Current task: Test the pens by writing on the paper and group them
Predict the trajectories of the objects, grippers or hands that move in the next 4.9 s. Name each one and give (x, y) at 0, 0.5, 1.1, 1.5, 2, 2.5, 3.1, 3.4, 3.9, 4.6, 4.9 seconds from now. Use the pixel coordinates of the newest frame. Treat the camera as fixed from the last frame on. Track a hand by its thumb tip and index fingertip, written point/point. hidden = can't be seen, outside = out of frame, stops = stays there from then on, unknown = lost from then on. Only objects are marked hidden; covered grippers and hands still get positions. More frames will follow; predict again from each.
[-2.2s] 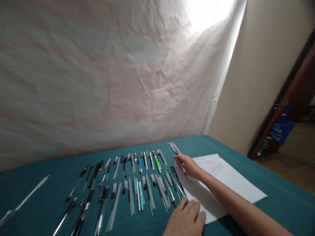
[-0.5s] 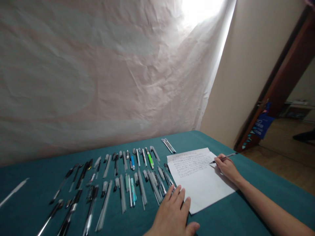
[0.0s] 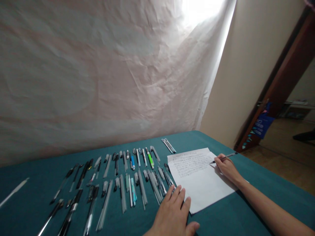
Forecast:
clear pen with black grip: (222, 159) (222, 158) (222, 159) (223, 159) (197, 162) (168, 167) (164, 168) (172, 180) (169, 182) (167, 184) (168, 185)
clear pen cap with black clip: (167, 168) (167, 168) (167, 168) (167, 168) (167, 168) (164, 167) (156, 168) (146, 167) (148, 168) (151, 171) (151, 172)
right hand: (215, 158)/(216, 163) (215, 159)/(217, 163) (215, 159)/(217, 163) (216, 159)/(218, 163) (187, 159)/(183, 158) (166, 168)/(165, 164) (156, 172)/(158, 167) (162, 171)/(155, 166) (160, 175)/(159, 177) (157, 179)/(155, 178) (157, 179)/(155, 179)

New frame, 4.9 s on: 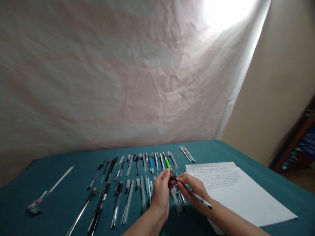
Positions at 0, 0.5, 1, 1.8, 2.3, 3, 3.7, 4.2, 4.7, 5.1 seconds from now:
clear pen with black grip: (193, 193) (170, 168) (181, 153) (190, 154) (193, 152) stops
clear pen cap with black clip: (174, 176) (160, 165) (172, 146) (186, 148) stops
translucent retractable pen barrel: (189, 191) (189, 191) (189, 191) (189, 191) (189, 191) (189, 187) (194, 189) (188, 191) (187, 189) (174, 187)
black ink refill: (193, 192) (193, 192) (193, 192) (193, 192) (193, 192) (191, 185) (187, 177) (188, 172) (198, 163) (176, 171)
left hand: (171, 169)/(173, 171) (157, 160)/(158, 161) (163, 166)/(161, 162) (172, 184)/(177, 178) (174, 185)/(180, 180) (176, 188)/(184, 186) (182, 187)/(185, 183) (187, 192)/(184, 175) (182, 190)/(187, 182) (171, 190)/(173, 182)
right hand: (179, 185)/(177, 184) (181, 171)/(180, 171) (189, 158)/(189, 161) (194, 155)/(196, 159) (187, 172)/(188, 169) (192, 194)/(186, 182) (191, 185)/(187, 182) (183, 178)/(187, 180) (196, 160)/(194, 163) (180, 167)/(177, 168)

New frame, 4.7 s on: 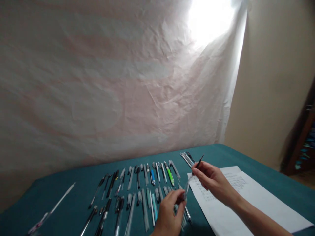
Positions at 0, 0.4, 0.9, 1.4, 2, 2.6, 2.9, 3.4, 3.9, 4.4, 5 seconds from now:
translucent retractable pen barrel: (184, 201) (172, 201) (165, 201) (166, 201) (164, 199) (167, 201) (171, 204) (173, 206) (172, 206) (170, 204) (171, 203)
black ink refill: (194, 172) (174, 183) (165, 184) (168, 182) (162, 181) (168, 185) (175, 188) (178, 189) (177, 191) (173, 188) (174, 187)
left hand: (184, 203)/(188, 193) (173, 203)/(174, 194) (169, 201)/(169, 196) (170, 203)/(171, 198) (168, 200)/(168, 191) (170, 203)/(170, 194) (174, 208)/(175, 200) (175, 211)/(177, 202) (176, 211)/(177, 202) (173, 207)/(173, 197) (173, 207)/(174, 198)
right hand: (194, 169)/(193, 172) (179, 177)/(177, 178) (186, 190)/(182, 190) (186, 191)/(181, 190) (188, 194)/(184, 192) (191, 189)/(186, 190) (185, 171)/(181, 170) (184, 172)/(182, 169) (181, 178)/(179, 174) (181, 184)/(181, 183) (185, 192)/(183, 187)

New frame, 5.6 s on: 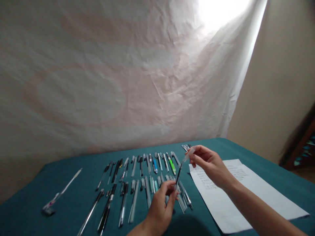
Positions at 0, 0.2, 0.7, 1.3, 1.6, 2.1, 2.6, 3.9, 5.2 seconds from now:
frosted pen grip section: (188, 153) (187, 155) (180, 166) (180, 170) (179, 171) (181, 173) (182, 172) (179, 171) (179, 171)
right hand: (191, 154)/(191, 156) (188, 156)/(188, 157) (180, 168)/(179, 168) (179, 171)/(180, 170) (184, 162)/(177, 161) (186, 161)/(179, 163) (184, 164)/(187, 168) (184, 163)/(178, 163) (182, 163)/(178, 165)

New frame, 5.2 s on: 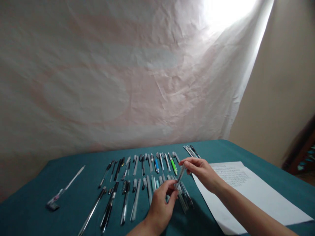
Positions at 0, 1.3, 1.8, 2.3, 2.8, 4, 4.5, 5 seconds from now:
translucent retractable pen barrel: (177, 186) (185, 187) (185, 187) (189, 184) (248, 167) (274, 175) (275, 175) (269, 176)
frosted pen grip section: (182, 171) (182, 168) (179, 168) (184, 168) (231, 171) (251, 175) (251, 174) (249, 178)
white paper with handwriting: (245, 194) (245, 194) (245, 194) (245, 194) (245, 194) (239, 192) (237, 194) (235, 196)
left hand: (177, 191)/(179, 184) (187, 206)/(191, 191) (187, 205)/(193, 198) (191, 209)/(189, 186) (225, 231)/(214, 204) (230, 233)/(224, 230) unknown
right hand: (184, 163)/(181, 165) (181, 167)/(176, 171) (179, 170)/(175, 175) (187, 171)/(181, 167) (229, 169)/(229, 172) (248, 173)/(247, 175) (248, 173)/(248, 175) (246, 176)/(246, 178)

